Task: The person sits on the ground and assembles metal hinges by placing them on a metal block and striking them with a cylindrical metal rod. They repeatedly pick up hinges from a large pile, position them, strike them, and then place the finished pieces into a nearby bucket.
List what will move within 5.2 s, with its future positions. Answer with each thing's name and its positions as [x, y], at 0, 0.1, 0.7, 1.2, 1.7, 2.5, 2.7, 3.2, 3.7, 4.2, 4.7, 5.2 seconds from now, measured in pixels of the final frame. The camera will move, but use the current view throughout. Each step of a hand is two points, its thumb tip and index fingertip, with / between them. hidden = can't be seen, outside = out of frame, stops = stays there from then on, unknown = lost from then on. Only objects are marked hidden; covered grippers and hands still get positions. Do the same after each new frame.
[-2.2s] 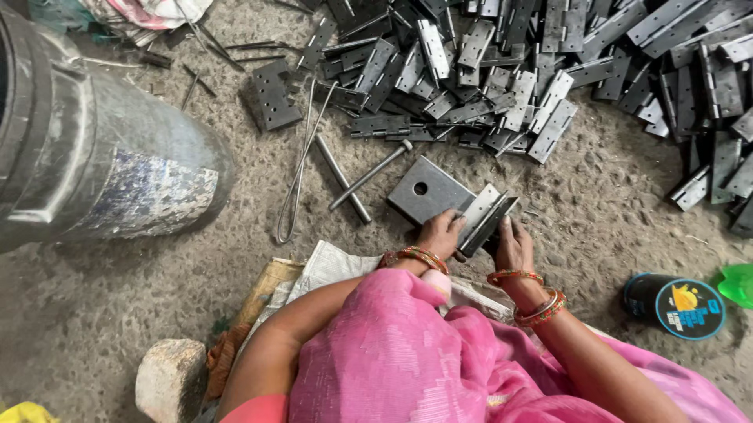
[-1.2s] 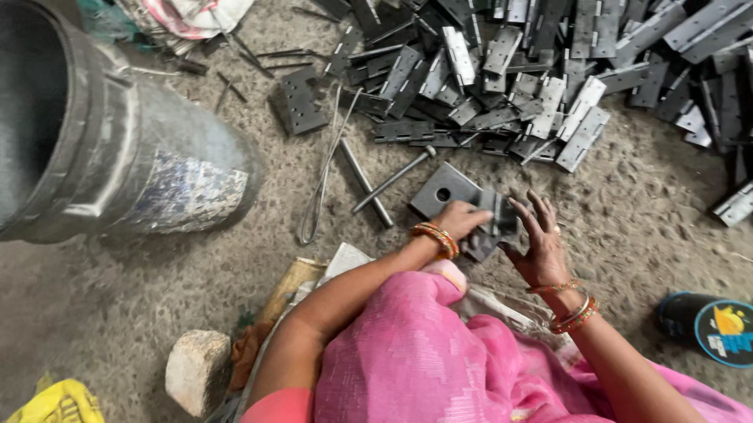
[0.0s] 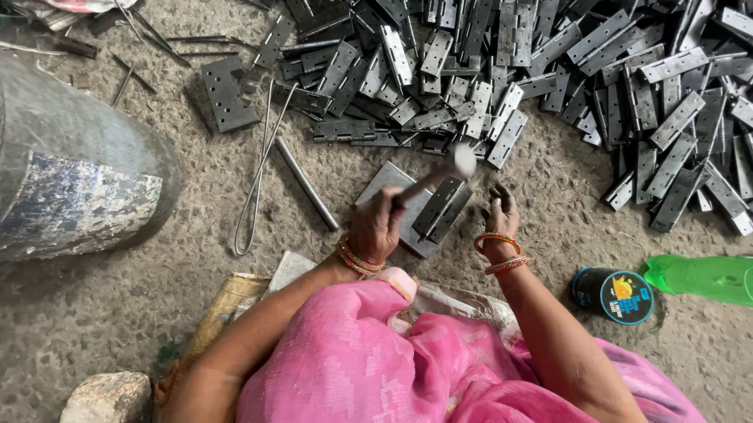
long steel bolt with head: [429, 180] [439, 214] [416, 207] [398, 222] [371, 199] [408, 183] [411, 105] [406, 183] [410, 182] [314, 178] [311, 154] [333, 179]
dark steel hinge: [441, 209] [441, 209] [437, 207] [445, 209] [443, 209] [421, 187] [418, 187] [417, 195] [422, 195] [456, 214] [499, 236] [491, 235]
left hand: [395, 203]/[395, 197] [413, 220]/[406, 214] [383, 236]/[371, 231] [377, 242]/[367, 246] [355, 220]/[350, 211] [385, 211]/[384, 192] [375, 167]/[375, 139] [385, 207]/[385, 187] [387, 207]/[386, 179] [322, 194]/[321, 195] [344, 177]/[334, 153] [347, 156]/[347, 133]
right hand: [496, 188]/[498, 173] [500, 193]/[501, 178] [443, 193]/[456, 178] [451, 198]/[458, 191] [431, 187]/[436, 183] [414, 184]/[416, 174] [412, 191]/[414, 178] [410, 195]/[411, 183] [414, 193]/[417, 180] [462, 196]/[468, 186] [504, 219]/[505, 212] [514, 226]/[519, 213]

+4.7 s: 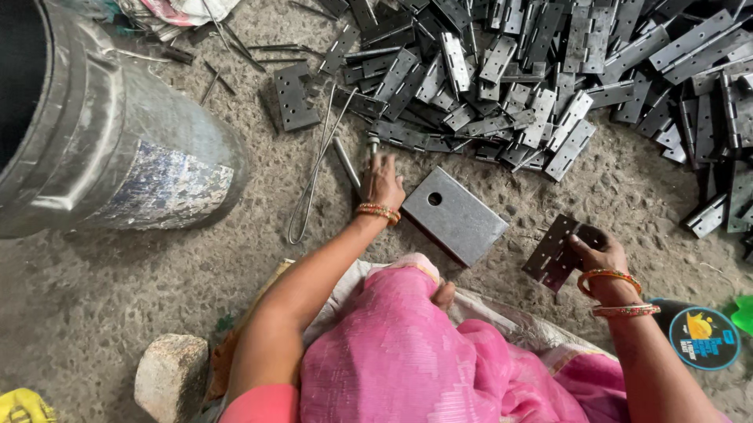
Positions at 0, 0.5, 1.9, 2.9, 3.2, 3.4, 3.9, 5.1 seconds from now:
long steel bolt with head: [373, 153] [389, 178] stops
dark steel hinge: hidden hidden [463, 208] [549, 245] [556, 252] [556, 241] stops
dark steel hinge: [485, 125] [485, 125] [485, 125] [485, 125] [485, 125] [490, 134] [481, 192] [225, 317]
left hand: [401, 177]/[393, 153] [406, 157]/[408, 134] [445, 224]/[443, 214] [486, 197]/[480, 183] [468, 145]/[474, 122] [460, 152]/[465, 134] [467, 204]/[466, 197] [224, 320]/[227, 319]
right hand: [569, 234]/[571, 227] [579, 243]/[587, 229] [474, 242]/[470, 236] [551, 235]/[547, 235] [566, 245]/[581, 243] [574, 237]/[597, 232] [526, 229]/[526, 219] unknown

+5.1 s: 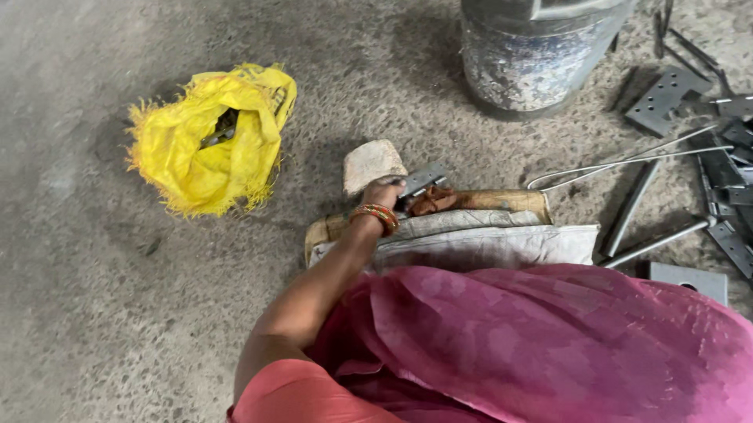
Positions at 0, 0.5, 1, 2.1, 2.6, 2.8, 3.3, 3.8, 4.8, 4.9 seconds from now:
dark steel hinge: [419, 182] [204, 138] [204, 138] hidden hidden hidden hidden hidden hidden hidden
dark steel hinge: hidden hidden hidden outside outside outside [676, 319] [705, 400] [674, 374] [680, 376]
left hand: [405, 182]/[403, 183] [255, 132]/[267, 138] [598, 181]/[592, 177] [752, 340]/outside [695, 322]/[714, 314] outside [609, 295]/[631, 294] [661, 370]/[655, 357] [650, 344]/[638, 351] [649, 340]/[636, 342]

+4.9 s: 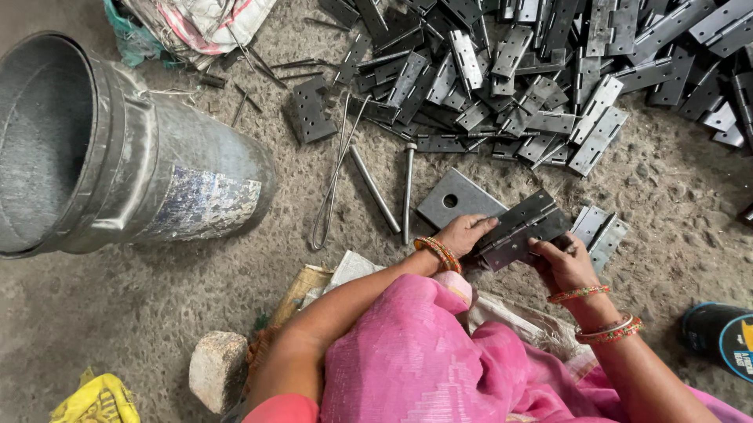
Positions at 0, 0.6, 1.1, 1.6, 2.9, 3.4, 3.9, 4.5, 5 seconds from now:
plain cylindrical steel rod: [374, 189] [371, 183] [358, 70] [506, 216] [366, 175] stops
dark steel hinge: [520, 230] [512, 224] [516, 218] [520, 226] [596, 239] stops
dark steel hinge: hidden hidden hidden hidden hidden [518, 108] [471, 170] [472, 200] [518, 228]
left hand: [495, 218]/[497, 223] [389, 200]/[370, 199] [360, 144]/[369, 144] [466, 230]/[467, 215] [419, 160]/[413, 142] [502, 142]/[505, 113] [470, 168]/[470, 167] [457, 222]/[453, 208] [499, 236]/[493, 227]
right hand: [535, 238]/[533, 231] [511, 230]/[509, 212] [503, 218]/[501, 200] [500, 216]/[497, 203] [609, 216]/[642, 204] [569, 227]/[582, 213] [533, 229]/[533, 217] [499, 244]/[496, 235] [522, 230]/[519, 229]

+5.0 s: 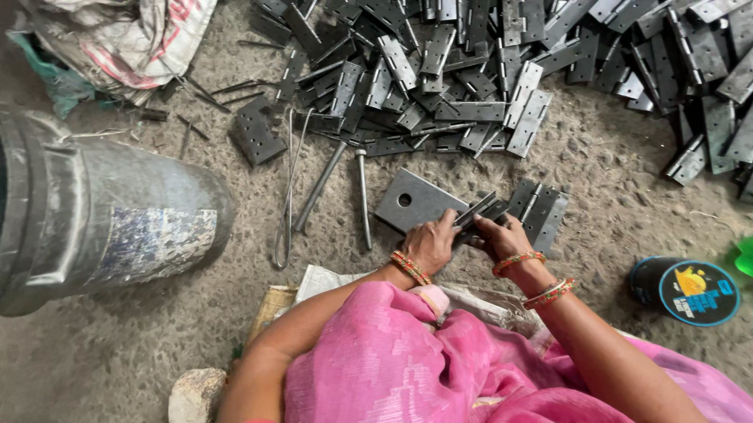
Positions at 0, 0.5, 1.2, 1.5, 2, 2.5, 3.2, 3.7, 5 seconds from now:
plain cylindrical steel rod: [319, 186] [319, 186] [328, 181] [341, 158] [443, 185] [182, 79] [341, 162] [316, 171] [314, 196]
dark steel hinge: [475, 216] [463, 215] [463, 207] [458, 206] [455, 207] [455, 206] [477, 205] [551, 223] [551, 223]
left hand: [458, 227]/[451, 218] [442, 215]/[446, 218] [322, 209]/[306, 194] [338, 177]/[328, 180] [397, 220]/[396, 198] [324, 206]/[326, 170] [337, 184]/[337, 187] [343, 181]/[333, 170] [431, 186]/[433, 185]
right hand: [480, 217]/[478, 217] [482, 213]/[476, 207] [465, 212]/[462, 193] [460, 211]/[454, 189] [456, 210]/[448, 187] [461, 212]/[459, 194] [479, 198]/[481, 189] [558, 190]/[586, 179] [486, 215]/[479, 208]

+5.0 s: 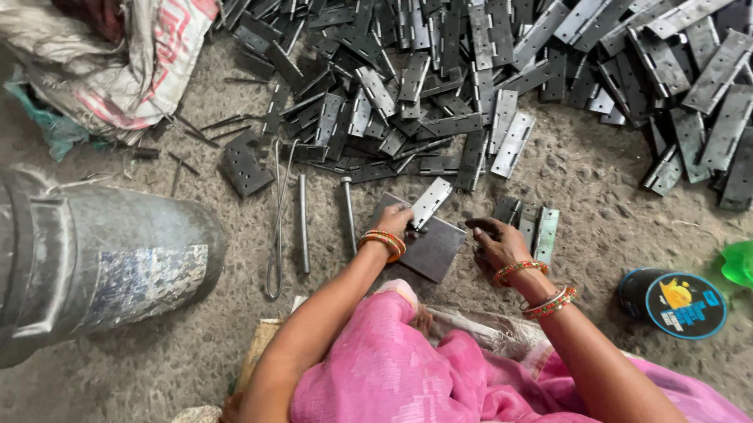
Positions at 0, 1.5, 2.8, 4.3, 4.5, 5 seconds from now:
plain cylindrical steel rod: [302, 223] [302, 223] [310, 212] [375, 209] [399, 222] [312, 213]
dark steel hinge: [428, 203] [474, 225] [435, 214] [435, 216] [429, 230] [431, 215]
left hand: [420, 206]/[422, 205] [469, 251]/[457, 225] [329, 236]/[313, 228] [383, 226]/[380, 223] [397, 238]/[385, 246] [329, 225]/[331, 240]
right hand: [476, 232]/[469, 225] [487, 221]/[476, 230] [443, 221]/[442, 203] [449, 224]/[452, 220] [448, 232]/[451, 229] [441, 231]/[454, 203]

